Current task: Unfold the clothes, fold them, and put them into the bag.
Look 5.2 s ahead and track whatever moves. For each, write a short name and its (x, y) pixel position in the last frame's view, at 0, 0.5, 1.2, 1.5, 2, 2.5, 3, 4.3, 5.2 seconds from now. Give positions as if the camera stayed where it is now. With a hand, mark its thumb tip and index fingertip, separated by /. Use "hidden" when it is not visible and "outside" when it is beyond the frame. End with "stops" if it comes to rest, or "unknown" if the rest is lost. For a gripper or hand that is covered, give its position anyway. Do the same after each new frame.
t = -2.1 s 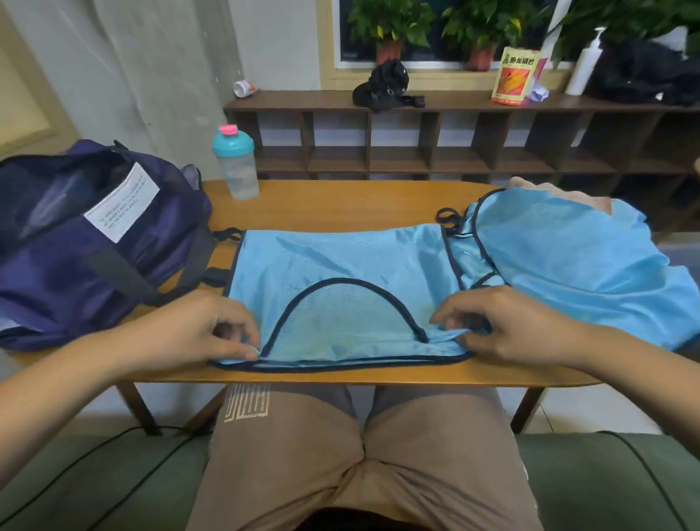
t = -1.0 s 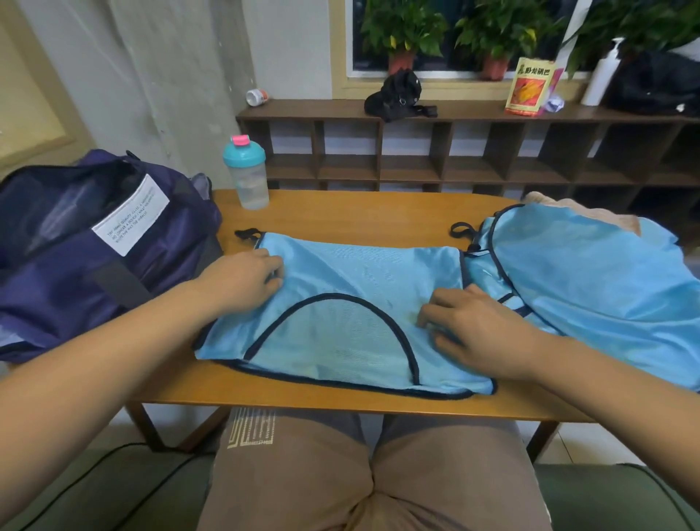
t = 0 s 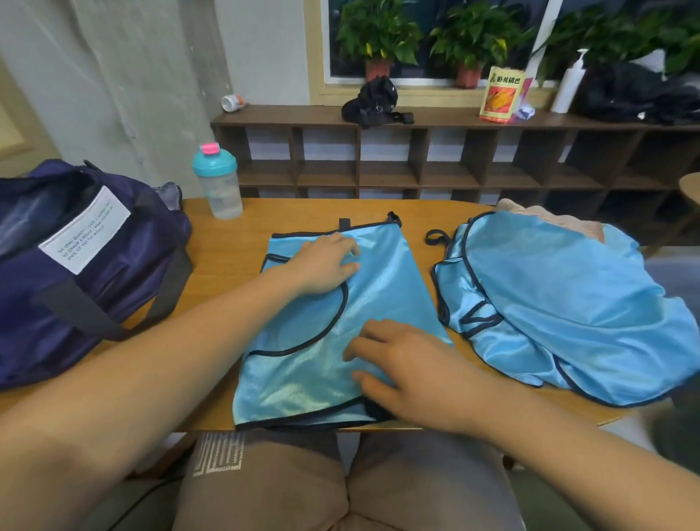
light blue sports bib with black trim: (345, 317) (350, 318) (344, 322) (349, 304) (346, 269) (351, 278) (349, 276) (336, 264) (336, 253)
left hand: (358, 265)/(356, 255) (354, 389)/(352, 374) (282, 412)/(296, 404) (272, 337)/(286, 323) (301, 220)/(299, 221) (308, 236)/(303, 236) (303, 233)/(285, 232) (282, 234)/(265, 232) (301, 205)/(301, 202)
right hand: (356, 373)/(348, 357) (410, 419)/(413, 373) (432, 403)/(420, 382) (423, 331)/(422, 313) (403, 213)/(408, 200) (398, 237)/(408, 224) (393, 232)/(397, 216) (371, 256)/(379, 229) (373, 258)/(385, 225)

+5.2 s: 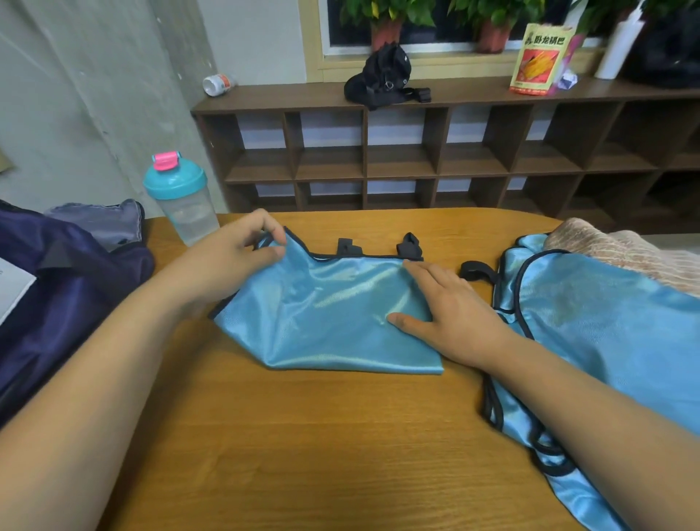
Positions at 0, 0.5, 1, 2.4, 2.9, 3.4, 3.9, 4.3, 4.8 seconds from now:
light blue sports bib with black trim: (339, 310) (380, 331) (391, 328) (384, 308) (373, 293) (370, 301) (371, 314) (369, 318) (331, 304)
left hand: (287, 247)/(286, 241) (412, 274)/(413, 263) (404, 274)/(413, 247) (362, 367)/(364, 336) (351, 317)/(347, 319) (336, 290)/(335, 300) (336, 281)/(321, 278) (339, 289)/(320, 295) (313, 265)/(299, 248)
right hand: (391, 314)/(406, 259) (392, 317)/(416, 240) (442, 281)/(431, 234) (407, 299)/(399, 268) (388, 340)/(388, 321) (395, 301)/(400, 292) (400, 281)/(415, 291) (399, 290)/(409, 265) (379, 308)/(374, 233)

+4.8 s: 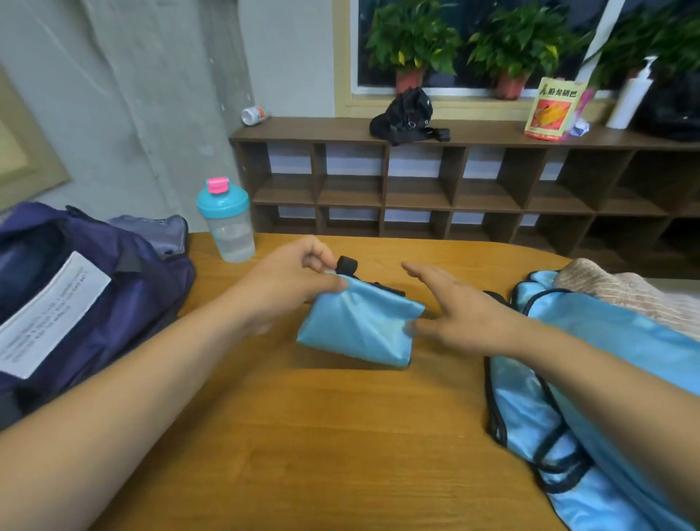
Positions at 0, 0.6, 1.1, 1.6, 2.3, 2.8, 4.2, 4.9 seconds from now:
light blue sports bib with black trim: (361, 321) (188, 301) outside outside outside outside hidden hidden
light blue sports bib with black trim: (623, 350) (623, 350) (623, 350) (623, 350) (623, 350) (623, 350) (623, 350) outside
purple duffel bag: (77, 296) (77, 296) (77, 296) outside outside outside (118, 359) (118, 359)
left hand: (348, 285)/(335, 269) (143, 216)/(144, 181) outside outside outside outside (367, 308)/(363, 284) (394, 329)/(388, 303)
right hand: (403, 328)/(400, 260) (219, 279)/(194, 269) outside outside outside/(6, 338) outside (511, 263)/(492, 258) (625, 337)/(637, 323)

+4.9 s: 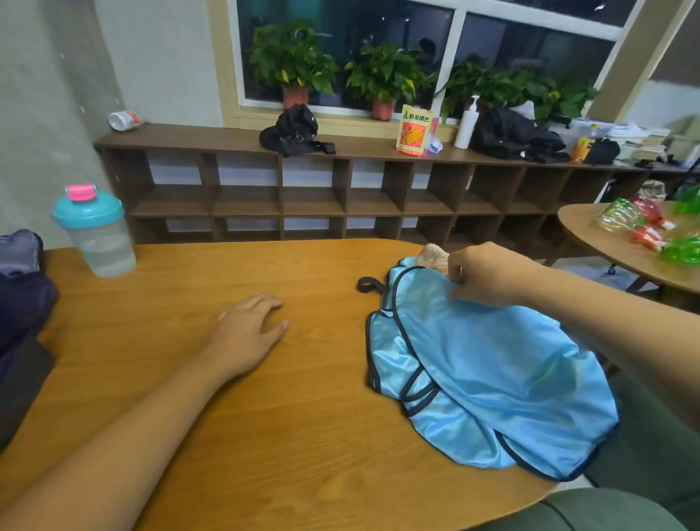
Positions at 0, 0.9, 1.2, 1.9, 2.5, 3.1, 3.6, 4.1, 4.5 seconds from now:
light blue sports bib with black trim: (509, 367) (315, 299) (315, 345) (322, 347) (314, 357) (282, 339) (312, 338) (289, 304) (284, 295)
left hand: (288, 318)/(282, 297) (225, 273)/(226, 266) (193, 279)/(184, 256) (344, 346)/(330, 318) (311, 341)/(311, 337) (219, 303)/(222, 300) (339, 304)/(335, 280) (280, 247)/(278, 242) (305, 221)/(301, 207)
right hand: (452, 294)/(458, 283) (291, 150)/(301, 151) (297, 232)/(304, 233) (336, 343)/(343, 324) (324, 335)/(338, 318) (371, 347)/(373, 337) (341, 271)/(338, 277) (353, 238)/(357, 236) (301, 199)/(312, 197)

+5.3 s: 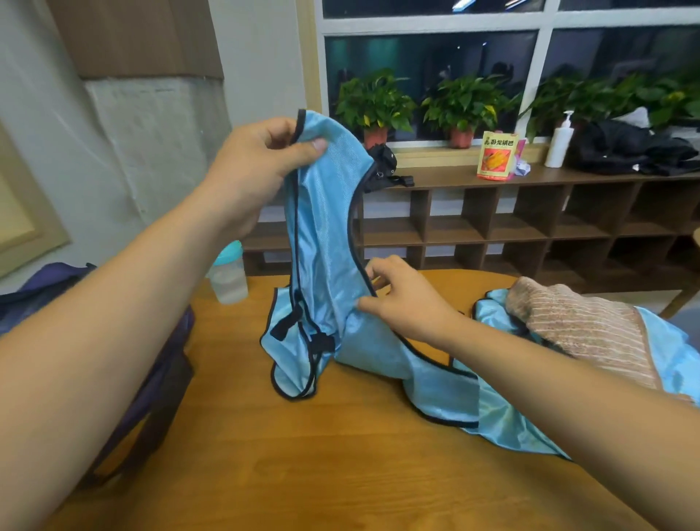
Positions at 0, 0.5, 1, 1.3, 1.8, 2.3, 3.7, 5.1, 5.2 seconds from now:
light blue sports bib with black trim: (334, 279) (308, 271) (318, 245) (323, 215) (338, 180) (321, 98) (341, 396) (349, 388) (349, 388)
left hand: (321, 148)/(323, 140) (234, 125)/(243, 120) (214, 88)/(222, 97) outside/(160, 25) outside unknown
right hand: (356, 302)/(369, 296) (401, 296)/(406, 300) (457, 234)/(480, 233) (499, 130)/(535, 135) outside unknown

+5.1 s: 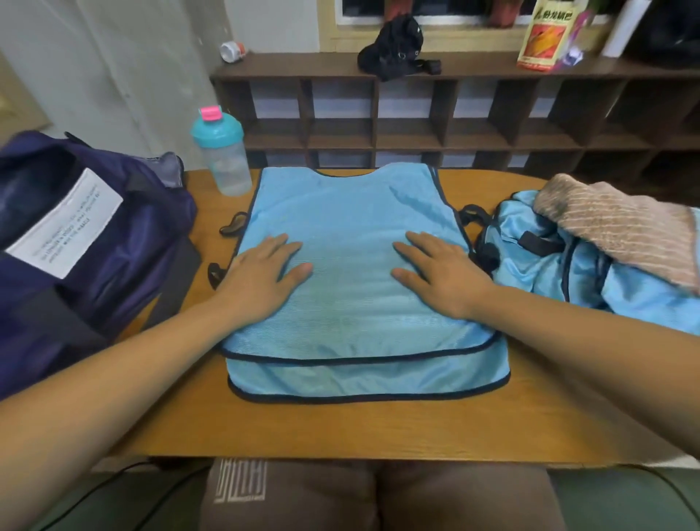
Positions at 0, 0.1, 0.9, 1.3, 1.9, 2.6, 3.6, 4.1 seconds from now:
light blue sports bib with black trim: (359, 279) (359, 279) (358, 283) (368, 286) (367, 301) (365, 300) (353, 325) (362, 284)
left hand: (308, 265)/(300, 241) (312, 270)/(304, 248) (291, 357)/(310, 352) (301, 353)/(307, 348) (271, 405)/(279, 404) (312, 350)/(305, 348) (328, 307)/(325, 286) (374, 195)/(374, 192)
right hand: (398, 269)/(400, 242) (401, 270)/(402, 247) (496, 349)/(480, 339) (520, 324)/(508, 320) (526, 393)/(525, 393) (474, 347)/(472, 339) (393, 300)/(394, 263) (431, 176)/(432, 175)

